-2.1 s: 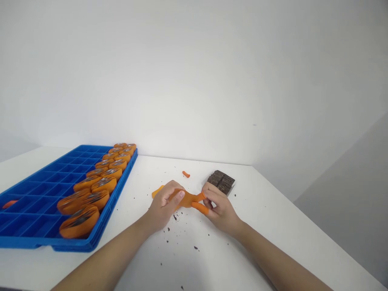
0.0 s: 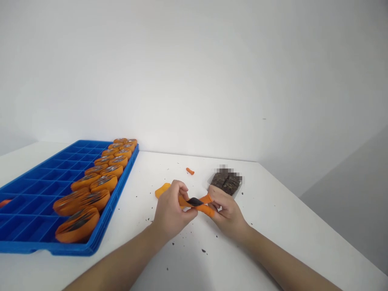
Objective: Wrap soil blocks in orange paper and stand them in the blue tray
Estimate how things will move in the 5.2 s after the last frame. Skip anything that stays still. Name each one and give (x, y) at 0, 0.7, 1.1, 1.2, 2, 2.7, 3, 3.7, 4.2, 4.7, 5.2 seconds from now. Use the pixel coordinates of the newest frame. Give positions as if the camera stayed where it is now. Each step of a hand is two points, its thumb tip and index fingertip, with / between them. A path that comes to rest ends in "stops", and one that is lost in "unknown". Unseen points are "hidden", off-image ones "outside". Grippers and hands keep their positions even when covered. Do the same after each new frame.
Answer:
orange paper wrapper: (187, 203) (188, 206) (188, 204) (188, 203) (189, 204) (192, 205) (186, 209) (115, 204) (50, 200) (60, 198) (75, 191)
left hand: (193, 209)/(186, 194) (189, 213)/(188, 201) (189, 211)/(186, 199) (188, 211)/(186, 199) (190, 210)/(188, 201) (198, 211)/(197, 199) (197, 204)/(204, 205) unknown
right hand: (199, 203)/(210, 213) (197, 213)/(198, 206) (197, 210)/(199, 208) (197, 210)/(198, 208) (201, 206)/(201, 208) (206, 202)/(210, 210) (205, 201)/(209, 209) (205, 203)/(203, 207) (203, 195)/(198, 197) (200, 193)/(196, 191) (204, 195)/(199, 193)

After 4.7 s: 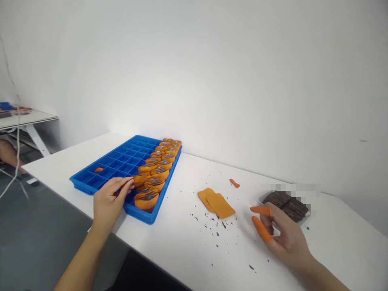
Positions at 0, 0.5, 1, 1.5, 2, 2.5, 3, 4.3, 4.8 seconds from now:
orange paper wrapper: (138, 181) (144, 178) (140, 180) (133, 186) (128, 191) (133, 194) (127, 192) (128, 201) (128, 201)
orange paper wrapper: (221, 205) (221, 205) (221, 205) (221, 205) (221, 205) (221, 205) (221, 205) (226, 213) (223, 211)
left hand: (130, 181)/(133, 180) (138, 179)/(138, 179) (133, 182)/(133, 179) (126, 187)/(125, 186) (126, 189)/(125, 189) (127, 191)/(130, 191) (126, 187)/(127, 183) (233, 219)/(219, 200) (228, 215)/(216, 197)
right hand: (254, 216)/(250, 212) (261, 220)/(255, 215) (264, 224)/(260, 221) (265, 223)/(259, 220) (267, 224)/(264, 228) (264, 223)/(267, 234) unknown

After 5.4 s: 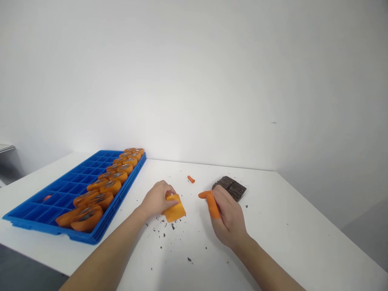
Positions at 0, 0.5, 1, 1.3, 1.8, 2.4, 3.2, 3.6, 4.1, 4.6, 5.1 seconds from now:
orange paper wrapper: (174, 209) (178, 209) (175, 202) (171, 202) (172, 195) (174, 201) (179, 198) (181, 203) (181, 204) (183, 204) (185, 209)
left hand: (177, 202)/(175, 198) (186, 198)/(181, 195) (186, 193)/(180, 190) (183, 193)/(178, 193) (182, 193)/(180, 188) (185, 200)/(192, 203) (179, 193)/(174, 211) (183, 197)/(179, 214) (183, 196)/(171, 210) (188, 201)/(187, 210) (191, 209)/(193, 215)
right hand: (211, 197)/(200, 199) (190, 202)/(194, 199) (185, 196)/(195, 207) (180, 200)/(192, 208) (185, 194)/(203, 206) (183, 202)/(207, 212) (225, 196)/(231, 203) (225, 198)/(232, 198) (230, 197)/(232, 198) (228, 195)/(231, 198) (216, 188)/(228, 196)

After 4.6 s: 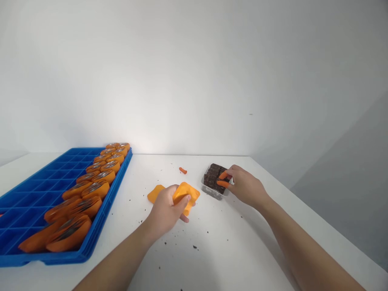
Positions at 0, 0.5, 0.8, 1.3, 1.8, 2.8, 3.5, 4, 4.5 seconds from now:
orange paper wrapper: (186, 196) (191, 200) (190, 200) (184, 196) (191, 204) (189, 196) (187, 195) (189, 197) (183, 196)
dark soil block: hidden (214, 175) (208, 182) (203, 182) (200, 182) (199, 179) (193, 184) (193, 182) (199, 179)
left hand: (189, 191)/(187, 200) (195, 199)/(196, 204) (195, 200)/(197, 200) (184, 200)/(177, 184) (188, 206)/(183, 200) (191, 193)/(189, 196) (189, 193)/(190, 185) (194, 199)/(197, 198) (190, 195)/(183, 202)
right hand: (220, 180)/(222, 182) (215, 175)/(224, 181) (214, 178)/(222, 186) (206, 183)/(211, 188) (204, 185)/(206, 188) (205, 184)/(203, 185) (200, 188)/(197, 188) (200, 186)/(198, 185) (205, 182)/(208, 187)

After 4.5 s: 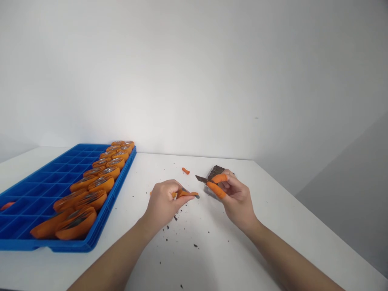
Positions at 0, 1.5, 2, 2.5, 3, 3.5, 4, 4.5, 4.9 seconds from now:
dark soil block: (202, 179) (199, 193) (198, 193) (196, 194) stops
left hand: (193, 195)/(186, 201) (190, 195)/(188, 199) (192, 197)/(190, 200) (192, 198)/(185, 201) (192, 198)/(188, 201) (194, 200)/(194, 196) (197, 203)/(188, 198) (196, 201)/(186, 195) (194, 202)/(187, 195)
right hand: (209, 182)/(212, 188) (206, 191)/(215, 199) (206, 190)/(214, 199) (202, 192)/(213, 202) (202, 193)/(212, 201) (204, 194)/(210, 199) (200, 193)/(207, 201) (204, 191)/(208, 202) (204, 191)/(205, 200)

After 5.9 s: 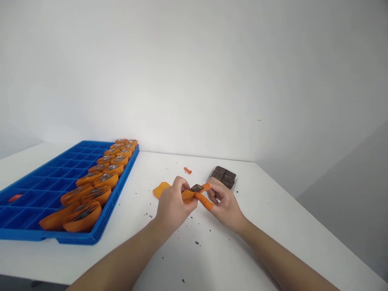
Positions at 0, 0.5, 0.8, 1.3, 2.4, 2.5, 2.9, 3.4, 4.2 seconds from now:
left hand: (193, 197)/(186, 191) (194, 195)/(184, 189) (194, 195)/(185, 189) (194, 197)/(185, 189) (197, 195)/(184, 184) stops
right hand: (197, 193)/(208, 200) (200, 191)/(208, 200) (207, 188)/(206, 189) (210, 190)/(202, 193) (207, 196)/(197, 189) (207, 195)/(198, 189) (207, 196)/(197, 194) (203, 199)/(195, 195) (197, 209)/(197, 207)

